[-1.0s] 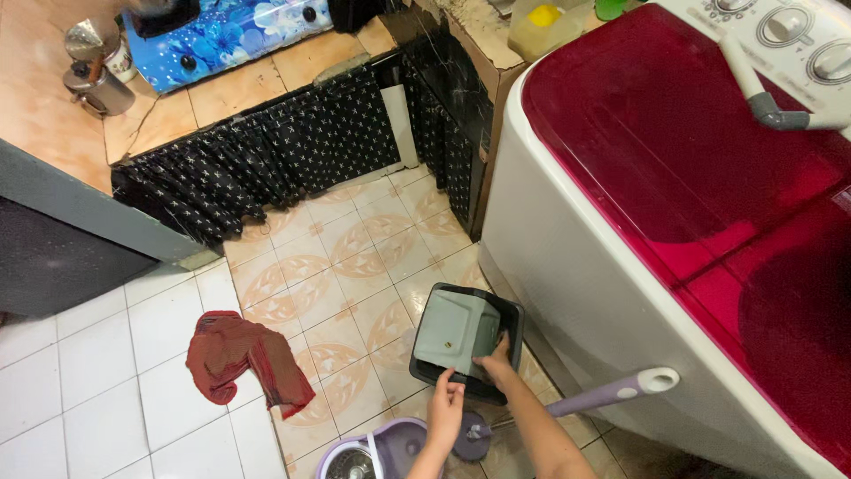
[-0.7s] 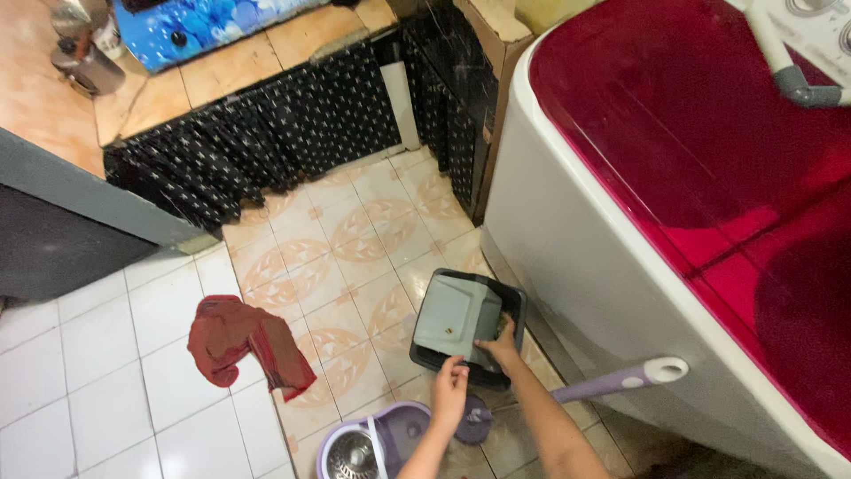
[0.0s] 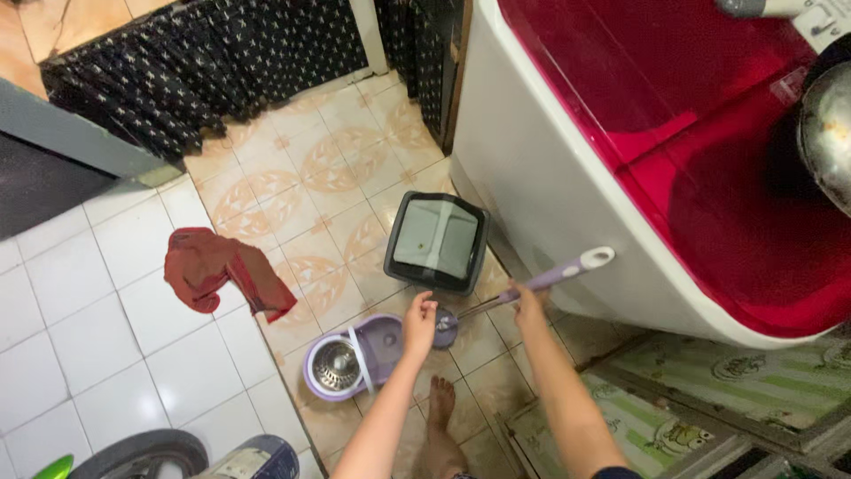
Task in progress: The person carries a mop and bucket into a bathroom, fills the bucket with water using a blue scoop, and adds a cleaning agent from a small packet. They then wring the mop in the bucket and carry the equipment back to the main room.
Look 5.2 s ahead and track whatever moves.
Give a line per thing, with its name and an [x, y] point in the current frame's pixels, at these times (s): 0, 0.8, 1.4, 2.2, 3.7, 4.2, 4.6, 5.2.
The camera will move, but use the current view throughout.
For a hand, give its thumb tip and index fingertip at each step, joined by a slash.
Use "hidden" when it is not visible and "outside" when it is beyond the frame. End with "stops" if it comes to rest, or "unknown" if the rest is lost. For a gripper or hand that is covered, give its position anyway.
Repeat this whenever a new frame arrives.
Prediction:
purple-handled spin mop: [516, 291] [440, 314] [436, 326] [409, 320] outside outside outside outside
purple mop bucket with metal spinner: [356, 358] [356, 358] [359, 355] [349, 368] outside outside outside outside
left hand: [432, 306]/[429, 294] [379, 369]/[374, 362] [384, 354]/[367, 350] [358, 348]/[360, 355] outside outside outside outside
right hand: [508, 279]/[546, 278] [432, 310]/[440, 304] [420, 328]/[423, 322] [394, 318]/[405, 330] outside/[30, 219] outside outside outside

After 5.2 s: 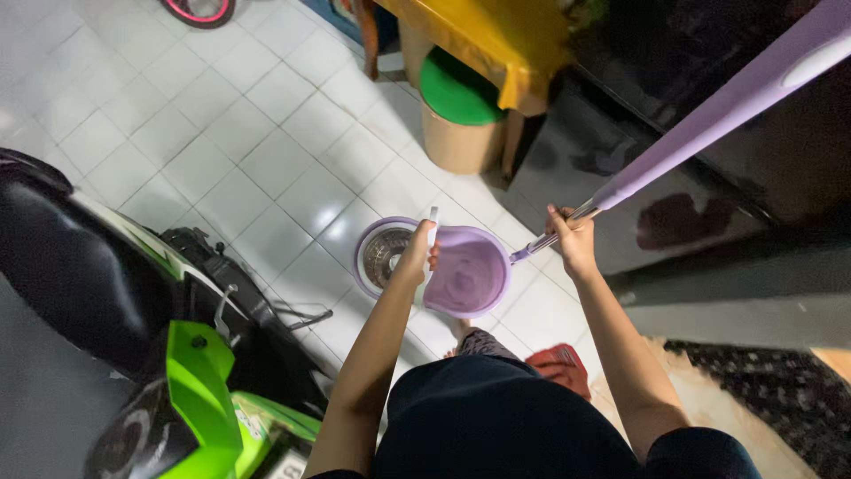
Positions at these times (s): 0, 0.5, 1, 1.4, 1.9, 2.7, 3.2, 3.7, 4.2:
purple-handled spin mop: [580, 216] [445, 100] [350, 39] [302, 4] outside outside outside outside outside
purple mop bucket with metal spinner: [432, 266] [347, 175] [251, 115] [207, 82] [165, 36] [147, 26] [179, 47] [189, 54] [163, 25]
left hand: [432, 224]/[437, 242] [335, 147]/[347, 164] [249, 85]/[263, 103] [202, 60]/[219, 73] [161, 26]/[178, 37] [159, 19]/[169, 30] [184, 45]/[192, 54] [195, 51]/[189, 63] [197, 18]/[191, 21]
right hand: [550, 210]/[551, 228] [421, 102]/[430, 121] [331, 37]/[340, 52] [284, 3]/[293, 19] outside outside outside outside outside

